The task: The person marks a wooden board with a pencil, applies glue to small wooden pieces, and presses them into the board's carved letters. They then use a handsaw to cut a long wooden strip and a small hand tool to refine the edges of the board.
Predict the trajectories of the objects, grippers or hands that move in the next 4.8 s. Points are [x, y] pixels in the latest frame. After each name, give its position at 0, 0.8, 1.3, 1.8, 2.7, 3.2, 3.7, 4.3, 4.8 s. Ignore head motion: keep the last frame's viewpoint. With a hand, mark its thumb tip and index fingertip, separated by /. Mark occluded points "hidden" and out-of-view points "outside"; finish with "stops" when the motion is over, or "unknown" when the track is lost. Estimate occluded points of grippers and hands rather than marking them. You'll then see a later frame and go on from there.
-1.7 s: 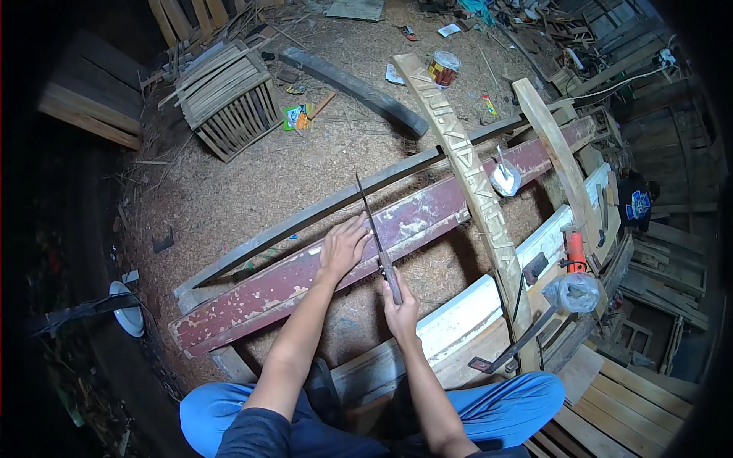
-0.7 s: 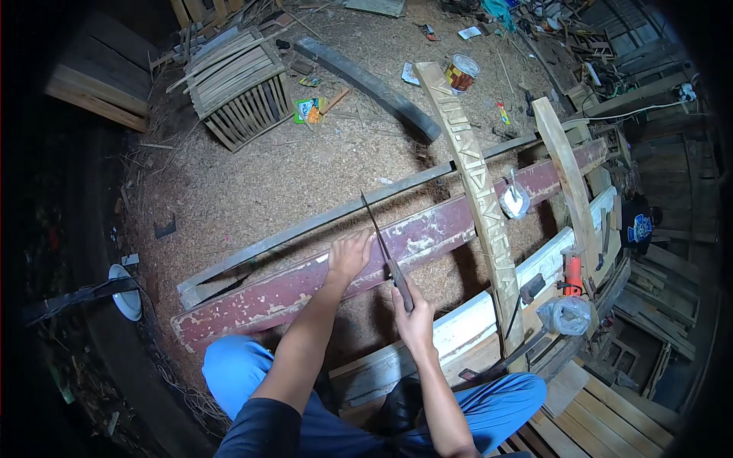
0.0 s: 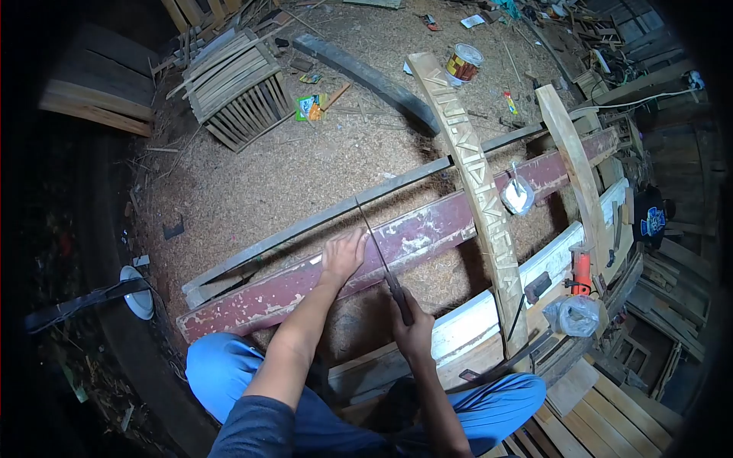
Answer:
handsaw with dark handle: [385, 263] [378, 257] [375, 252] [377, 249] [379, 258] [376, 261] [377, 251] [373, 245] [378, 255]
right hand: [396, 302]/[404, 285] [391, 291]/[398, 275] [383, 294]/[393, 276] [385, 283]/[393, 270] [390, 291]/[398, 274] [382, 291]/[392, 274] [387, 281]/[394, 264] [384, 278]/[391, 260] [387, 290]/[397, 275]

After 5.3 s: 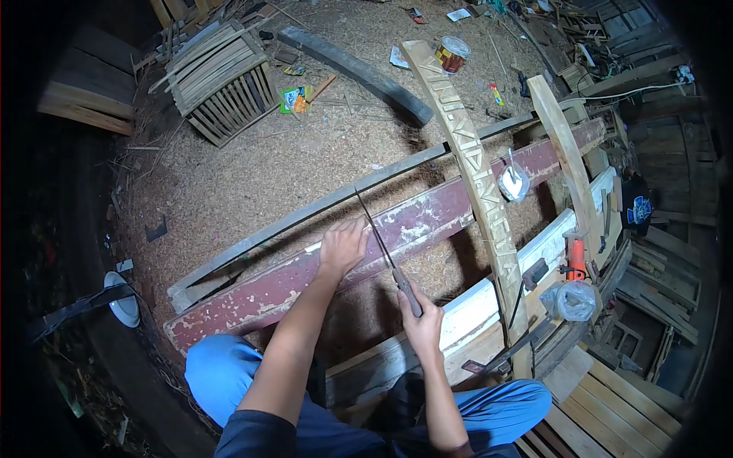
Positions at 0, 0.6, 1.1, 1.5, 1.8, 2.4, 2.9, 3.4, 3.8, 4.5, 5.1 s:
handsaw with dark handle: [387, 254] [379, 246] [372, 230] [375, 238] [379, 247] [384, 253] [380, 249] [379, 247] [380, 246] [381, 236] [381, 255]
right hand: [403, 289]/[410, 275] [389, 278]/[397, 260] [384, 269]/[391, 253] [382, 270]/[391, 252] [387, 280]/[396, 264] [399, 288]/[407, 271] [392, 282]/[400, 265] [388, 280]/[396, 264] [391, 280]/[400, 266] [391, 270]/[400, 257] [392, 292]/[399, 277]

